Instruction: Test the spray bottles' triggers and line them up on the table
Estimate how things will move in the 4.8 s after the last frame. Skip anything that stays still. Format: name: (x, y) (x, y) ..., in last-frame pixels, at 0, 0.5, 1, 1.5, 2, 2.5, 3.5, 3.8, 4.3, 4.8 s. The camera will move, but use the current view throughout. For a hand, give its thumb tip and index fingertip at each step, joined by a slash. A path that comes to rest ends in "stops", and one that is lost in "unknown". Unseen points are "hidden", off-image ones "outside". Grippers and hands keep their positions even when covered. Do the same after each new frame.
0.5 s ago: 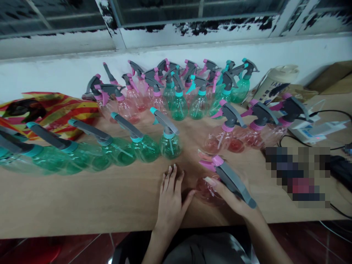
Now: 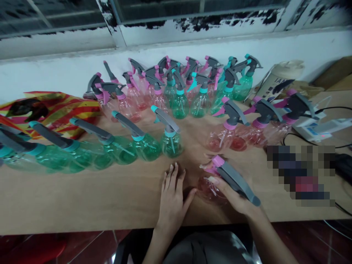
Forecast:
pink spray bottle with grey head: (217, 181) (216, 182) (217, 182) (216, 183) (216, 183) (216, 184) (217, 184) (218, 185) (207, 153) (198, 135)
right hand: (208, 179)/(203, 168) (206, 181)/(202, 161) (207, 180)/(202, 159) (207, 177)/(205, 169) (207, 183)/(202, 163) (207, 180)/(201, 161) (201, 192)/(210, 156) (215, 200)/(226, 167) (205, 163)/(212, 156) (195, 142)/(204, 131)

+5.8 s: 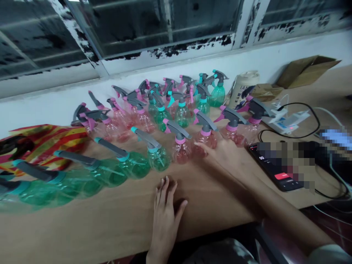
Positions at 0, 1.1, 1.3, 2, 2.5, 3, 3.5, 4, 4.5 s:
pink spray bottle with grey head: (205, 137) (212, 196) (210, 195) (206, 191) (205, 192) (205, 191) (204, 191) (205, 192) (206, 193)
left hand: (181, 198)/(176, 182) (214, 216)/(196, 184) (212, 217)/(195, 184) (193, 207)/(183, 184) stops
right hand: (198, 142)/(211, 134) (202, 195)/(198, 170) (200, 190)/(194, 176) (198, 187)/(197, 182) (199, 189)/(194, 172) (199, 188)/(197, 177) (197, 189)/(195, 178) (199, 188)/(194, 178) (199, 188)/(195, 174)

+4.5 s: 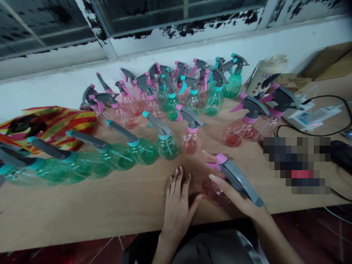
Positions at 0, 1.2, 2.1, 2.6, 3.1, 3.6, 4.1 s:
right hand: (211, 177)/(208, 163) (209, 175)/(210, 174) (211, 178)/(209, 160) (211, 176)/(206, 164) (209, 172)/(207, 173) (209, 175)/(203, 163) (208, 177)/(204, 165)

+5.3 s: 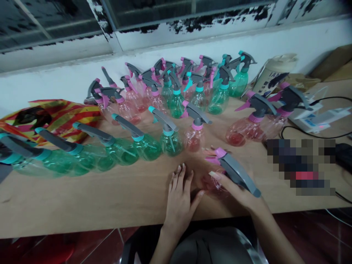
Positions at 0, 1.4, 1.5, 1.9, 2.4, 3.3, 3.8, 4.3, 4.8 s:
pink spray bottle with grey head: (221, 176) (221, 176) (222, 177) (226, 176) (226, 134) (220, 126) stops
pink spray bottle with grey head: (250, 124) (250, 124) (250, 124) (250, 124) (250, 124) (250, 124) (252, 124) (253, 162) (204, 186)
left hand: (200, 191)/(193, 172) (200, 191)/(193, 172) (200, 191)/(193, 171) (198, 189)/(192, 170) (196, 187)/(192, 170) (196, 185)/(193, 168) (196, 187)/(195, 168) (206, 194)/(203, 172) (205, 203)/(189, 174)
right hand: (210, 173)/(207, 156) (208, 178)/(206, 155) (205, 188)/(209, 152) (221, 185)/(226, 168) (223, 137)/(232, 138) (265, 128)/(264, 129) (248, 122)/(255, 118) (245, 166)/(254, 158) (198, 198)/(209, 182)

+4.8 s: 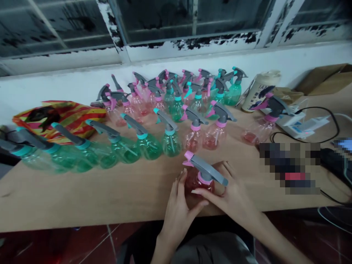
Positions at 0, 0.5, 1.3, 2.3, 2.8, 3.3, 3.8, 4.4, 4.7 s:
pink spray bottle with grey head: (201, 182) (200, 182) (203, 176) (203, 175) (202, 175) (201, 171) stops
left hand: (202, 199)/(188, 171) (202, 205)/(188, 170) (189, 197)/(181, 171) stops
right hand: (196, 191)/(206, 178) (189, 175)/(189, 165) (191, 172)/(188, 162) (194, 172)/(192, 157) (196, 170)/(193, 165) (192, 166)/(190, 159) (192, 167)/(190, 161) (193, 168)/(190, 156) (193, 168)/(190, 156)

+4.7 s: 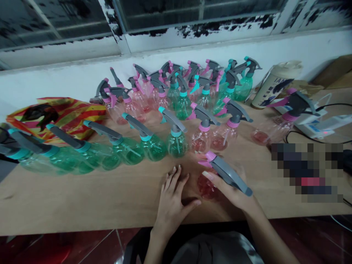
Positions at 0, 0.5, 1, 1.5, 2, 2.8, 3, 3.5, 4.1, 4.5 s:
right hand: (204, 174)/(200, 161) (204, 172)/(205, 171) (204, 175)/(202, 165) (204, 176)/(200, 160) (204, 174)/(200, 167) (203, 175)/(200, 163) (204, 175)/(200, 161) (204, 175)/(201, 164) (203, 171)/(205, 173) (201, 193)/(210, 155)

